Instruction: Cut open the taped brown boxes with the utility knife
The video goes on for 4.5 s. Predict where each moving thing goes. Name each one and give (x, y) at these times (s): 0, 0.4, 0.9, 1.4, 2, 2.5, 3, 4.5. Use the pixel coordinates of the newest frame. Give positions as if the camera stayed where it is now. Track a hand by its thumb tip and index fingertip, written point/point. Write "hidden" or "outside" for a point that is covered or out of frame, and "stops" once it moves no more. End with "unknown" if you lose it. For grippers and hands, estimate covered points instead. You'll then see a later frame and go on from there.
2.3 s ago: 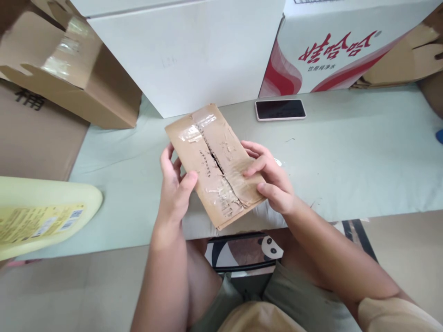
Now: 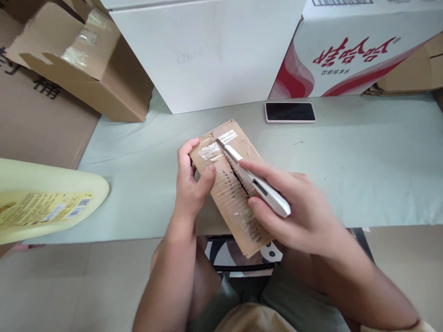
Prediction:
small taped brown cardboard box: (232, 188) (233, 188) (232, 188) (233, 188) (237, 187) (240, 186) (212, 184) (242, 149)
white utility knife: (256, 181) (251, 181) (254, 181) (259, 185) (290, 189) (336, 129) (259, 151) hidden
left hand: (216, 168)/(197, 142) (217, 168)/(198, 142) (216, 168)/(199, 142) (217, 168)/(198, 143) (215, 169)/(195, 142) (211, 168)/(190, 142) (179, 153)/(174, 139) (202, 167)/(202, 169)
right hand: (253, 198)/(233, 168) (249, 193)/(229, 171) (255, 193)/(232, 174) (257, 197)/(236, 179) (274, 193)/(255, 183) (324, 165)/(314, 137) (255, 161)/(249, 157) (280, 141)/(286, 135)

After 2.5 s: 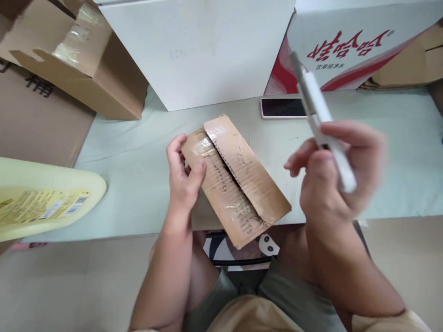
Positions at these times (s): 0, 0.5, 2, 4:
small taped brown cardboard box: (234, 182) (206, 180) (235, 145) (219, 166)
white utility knife: (323, 123) (254, 148) hidden hidden
left hand: (205, 164)/(185, 138) (174, 149)/(169, 136) (197, 163)/(197, 166) unknown
right hand: (313, 158)/(303, 131) (250, 158)/(245, 153) (275, 137)/(281, 131) (281, 140)/(281, 148)

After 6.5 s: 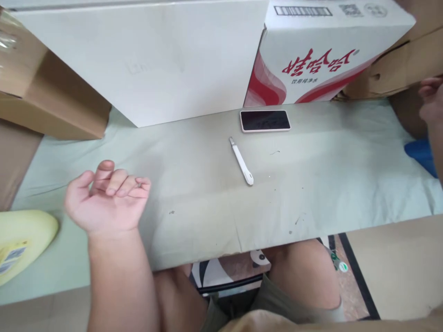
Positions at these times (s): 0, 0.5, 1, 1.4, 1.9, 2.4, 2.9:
taped brown cardboard box with notched flaps: (45, 88) (45, 88) (45, 88) (45, 88) (31, 73) (167, 158) (194, 167)
left hand: (84, 171)/(105, 167) (96, 169)/(116, 163) (64, 168)/(93, 165) (8, 188)/(28, 188) outside (25, 196)/(31, 185) (100, 186)/(123, 176)

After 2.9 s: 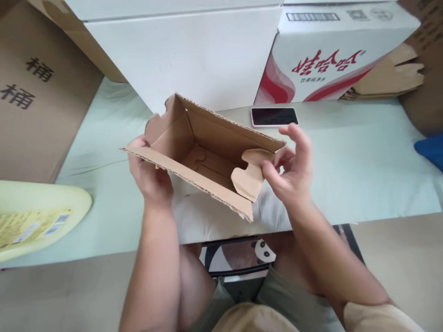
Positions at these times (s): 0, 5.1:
taped brown cardboard box with notched flaps: (208, 155) (224, 134)
left hand: (145, 153)/(156, 151) (177, 150)/(187, 161)
right hand: (263, 161)/(277, 129) (255, 167)/(250, 131)

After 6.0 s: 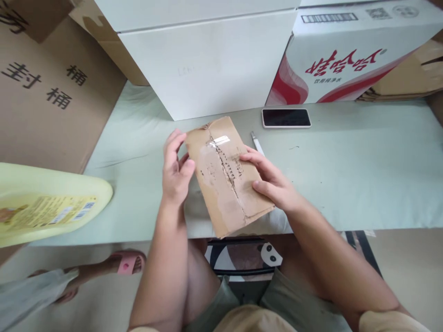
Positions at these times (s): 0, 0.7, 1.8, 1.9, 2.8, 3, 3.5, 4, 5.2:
white utility knife: (259, 148) (261, 155) (306, 190) (339, 216) (317, 244) (294, 246) (309, 261) (299, 147) hidden
taped brown cardboard box with notched flaps: (228, 175) (229, 176) (227, 176) (227, 176) (228, 175) (227, 175) (228, 175) (227, 176) (215, 153)
left hand: (192, 164)/(184, 138) (199, 161)/(191, 141) stops
right hand: (248, 184)/(237, 161) (262, 167)/(261, 152) unknown

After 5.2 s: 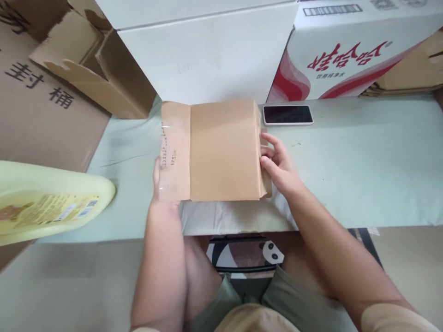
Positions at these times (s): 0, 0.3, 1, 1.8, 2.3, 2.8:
taped brown cardboard box with notched flaps: (216, 150) (234, 149) (221, 142) (222, 145) (225, 156) (214, 157)
right hand: (260, 155)/(260, 136) (291, 142)/(287, 148) (253, 161)/(258, 139) (273, 145)/(277, 153) (291, 144)/(291, 152) (278, 145)/(280, 148)

